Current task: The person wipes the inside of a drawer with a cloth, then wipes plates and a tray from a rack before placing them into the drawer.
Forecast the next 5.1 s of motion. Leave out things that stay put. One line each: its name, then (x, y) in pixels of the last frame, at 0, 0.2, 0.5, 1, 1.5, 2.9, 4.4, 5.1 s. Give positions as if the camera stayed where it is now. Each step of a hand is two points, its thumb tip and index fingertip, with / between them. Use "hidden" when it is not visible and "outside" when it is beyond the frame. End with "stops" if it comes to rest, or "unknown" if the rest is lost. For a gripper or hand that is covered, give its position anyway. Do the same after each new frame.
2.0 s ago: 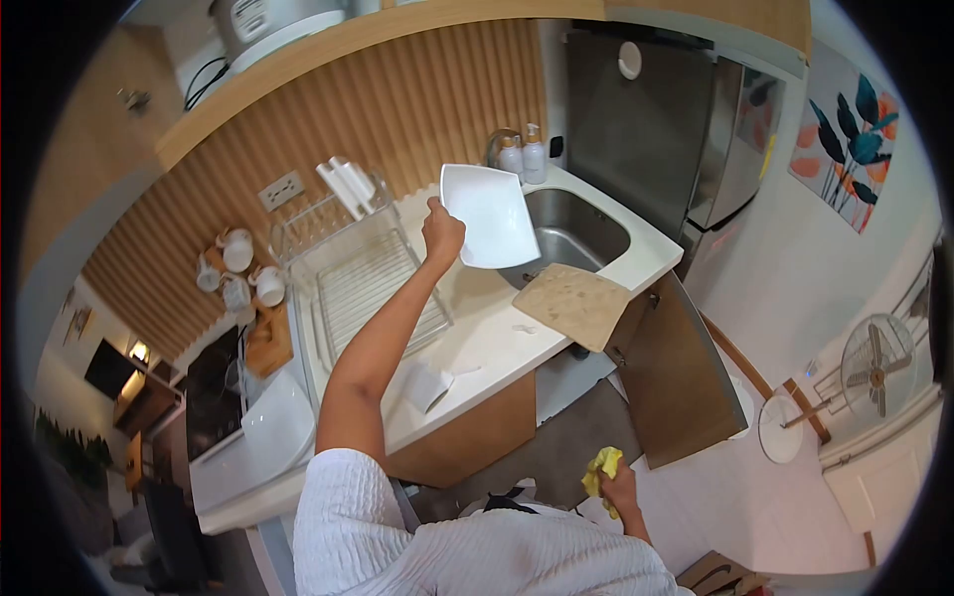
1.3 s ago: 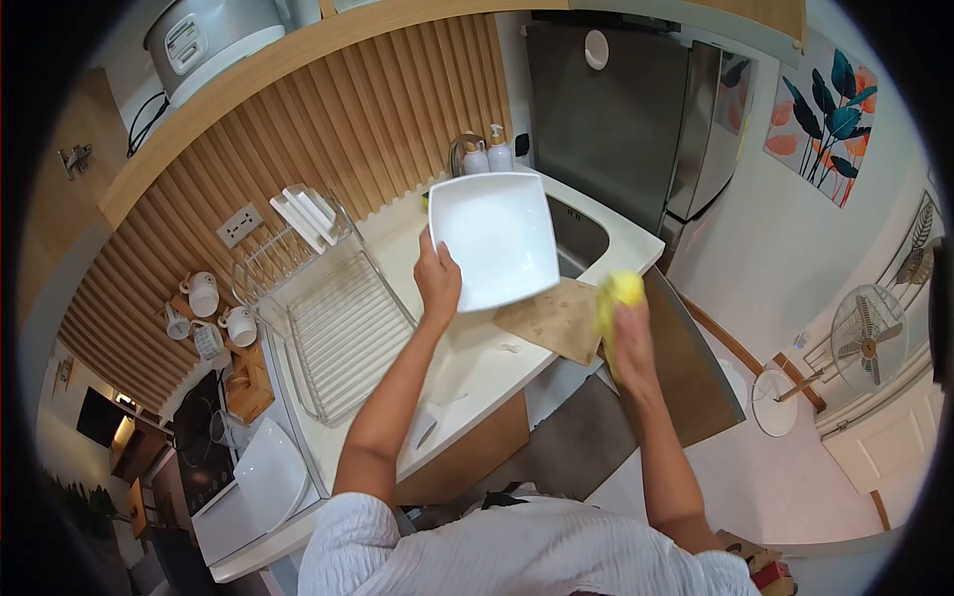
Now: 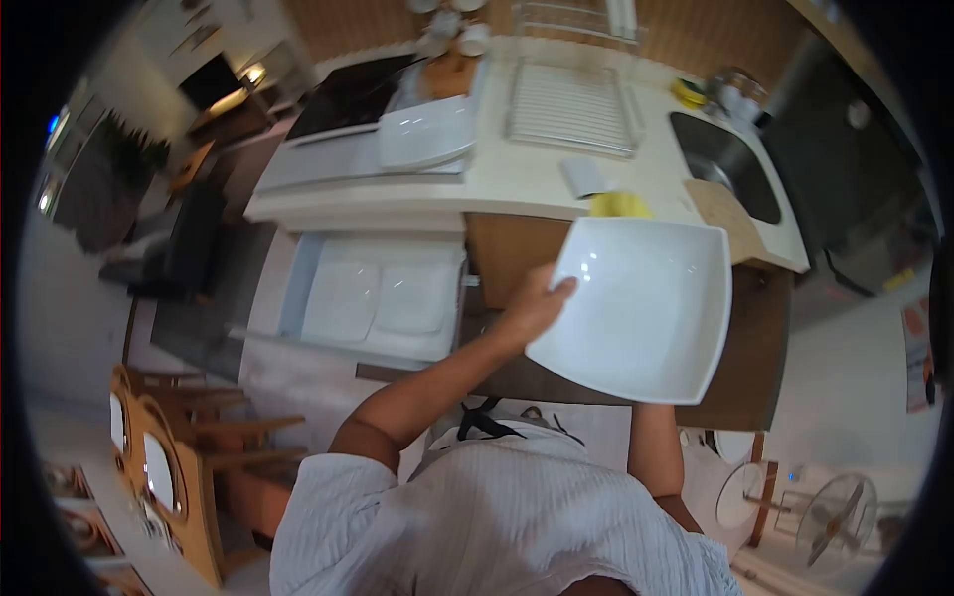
white square bowl: (634, 308) (528, 295) (384, 289) (403, 299) (412, 298) (420, 289) stops
large white square bowl: (426, 133) (426, 133) (426, 133) (426, 133) (426, 133) (509, 153) (733, 105) (750, 124)
yellow cloth: (620, 207) (532, 385) (453, 327) (439, 330) (445, 324) (603, 376) (765, 114) (771, 112)
left hand: (569, 272)/(572, 269) (463, 275)/(463, 270) (346, 277)/(342, 280) (378, 291)/(371, 291) (387, 291)/(380, 292) (459, 180)/(468, 158) (722, 86)/(723, 85) (735, 98)/(737, 102)
right hand: (678, 282)/(647, 269) (583, 279)/(547, 279) (436, 285)/(436, 297) (431, 305)/(441, 304) (440, 303)/(448, 302) (639, 348)/(619, 357) (754, 104)/(753, 100) (756, 107)/(754, 99)

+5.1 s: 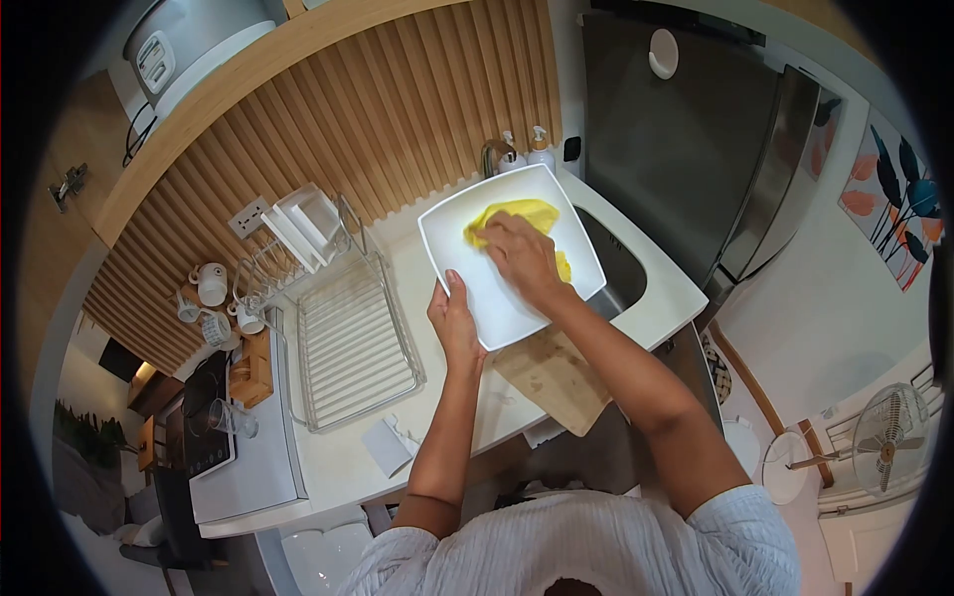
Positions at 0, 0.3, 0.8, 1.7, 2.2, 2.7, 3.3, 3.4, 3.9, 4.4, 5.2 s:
large white square bowl: (510, 255) (519, 257) (521, 258) (525, 260) (515, 265) (483, 257) (510, 314) (482, 325) (415, 452) outside outside
yellow cloth: (516, 229) (517, 234) (516, 223) (522, 236) (516, 251) (596, 223) (562, 372) (554, 399) (513, 517) outside outside
left hand: (450, 268)/(464, 259) (461, 270)/(476, 265) (465, 274)/(480, 268) (472, 273)/(488, 268) (464, 271)/(479, 270) (449, 278)/(463, 273) (496, 355)/(498, 350) (466, 380)/(468, 372) outside/(396, 586) outside outside
right hand: (488, 249)/(481, 237) (483, 241)/(483, 235) (483, 227)/(484, 215) (485, 238)/(489, 224) (488, 284)/(482, 265) (591, 246)/(584, 234) (578, 296)/(542, 296) (571, 329)/(532, 330) (454, 501)/(448, 489) outside outside

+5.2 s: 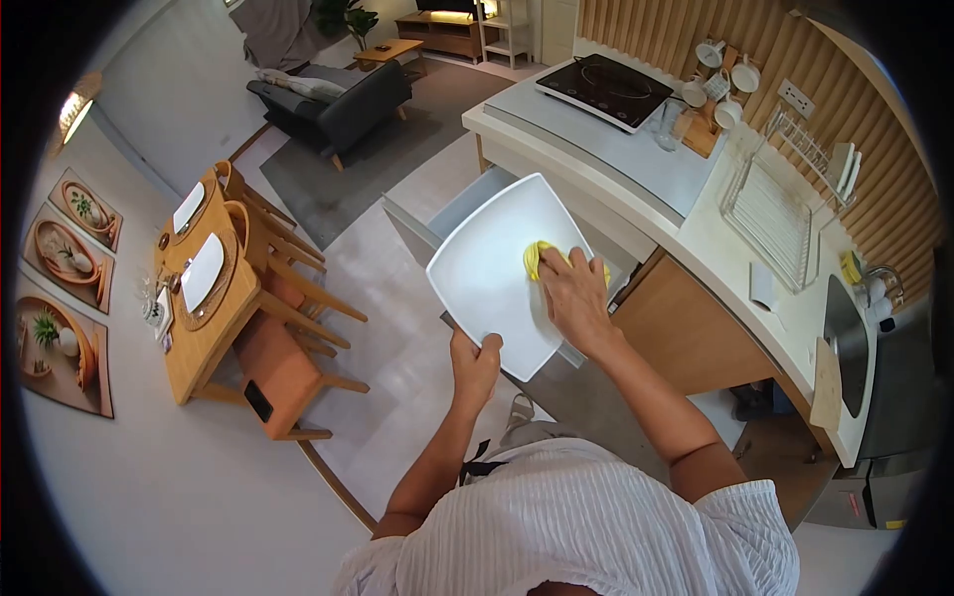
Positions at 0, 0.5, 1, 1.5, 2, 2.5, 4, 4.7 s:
large white square bowl: (510, 276) (527, 220) (479, 188) (491, 219) (487, 227) (492, 223) (498, 235) (498, 235)
yellow cloth: (549, 262) (510, 202) (539, 187) (474, 228) (507, 266) (520, 316) (535, 312) (527, 312)
left hand: (495, 335)/(492, 310) (489, 236)/(493, 218) (443, 174)/(455, 172) (458, 189)/(469, 197) (462, 199)/(462, 204) (471, 197)/(467, 200) (533, 278)/(536, 278) (533, 273)/(531, 276)
right hand: (551, 281)/(546, 273) (508, 216)/(498, 208) (541, 201)/(531, 191) (520, 197)/(505, 196) (521, 237)/(516, 259) (549, 302)/(544, 309) (556, 296)/(562, 305) (549, 301)/(554, 309)

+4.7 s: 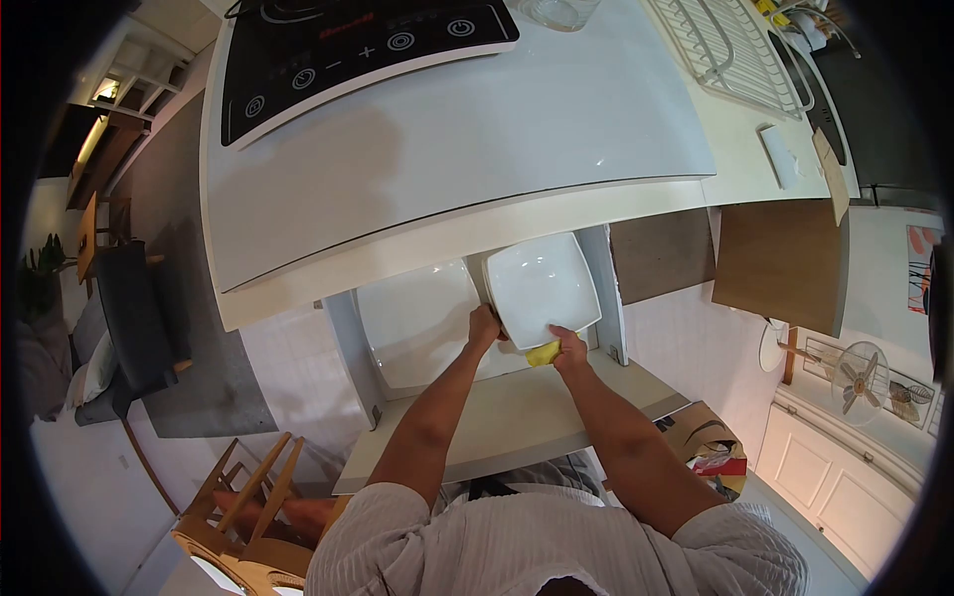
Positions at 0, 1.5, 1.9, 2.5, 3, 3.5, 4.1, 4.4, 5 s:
yellow cloth: (543, 353) (585, 332) (744, 368) (814, 330) (869, 257) (870, 218) (884, 180) hidden (924, 221)
white rectangular tray: hidden hidden hidden hidden hidden hidden hidden (893, 128) (903, 190)
left hand: (497, 308)/(497, 310) (516, 300)/(498, 308) (585, 298)/(574, 293) unknown
right hand: (549, 321)/(553, 315) (615, 292)/(598, 299) (773, 335)/(756, 337) (833, 309)/(824, 306) (880, 242)/(874, 238) (878, 200)/(871, 196) (896, 170)/(886, 157) unknown

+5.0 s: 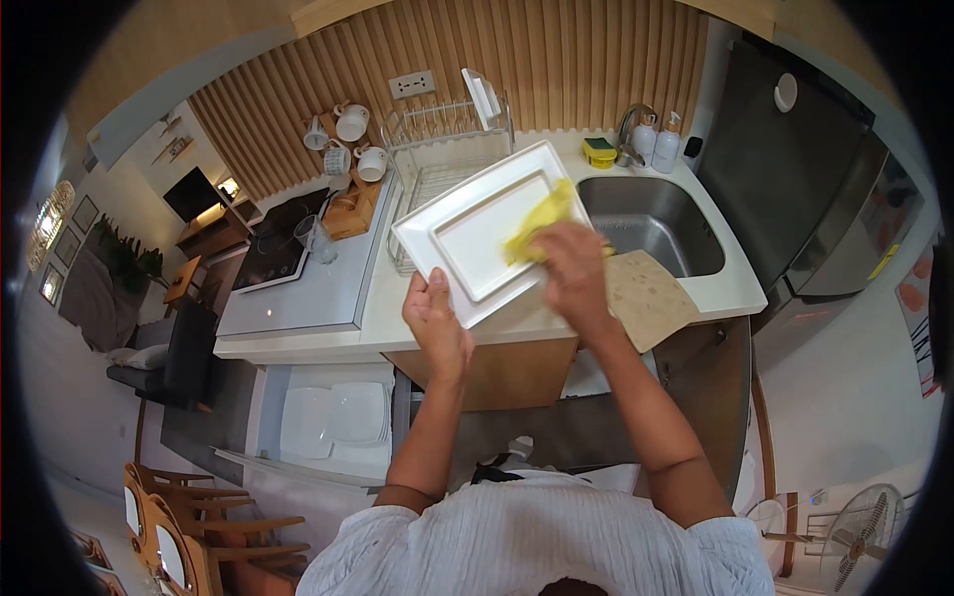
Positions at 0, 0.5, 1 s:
yellow cloth: (543, 226) (549, 351) (424, 362)
white rectangular tray: (493, 232) (491, 322) (453, 398)
left hand: (436, 267)/(443, 253) (416, 339)/(441, 325) (396, 403)/(420, 393)
right hand: (564, 258)/(546, 239) (543, 372)/(537, 335) (419, 403)/(399, 374)

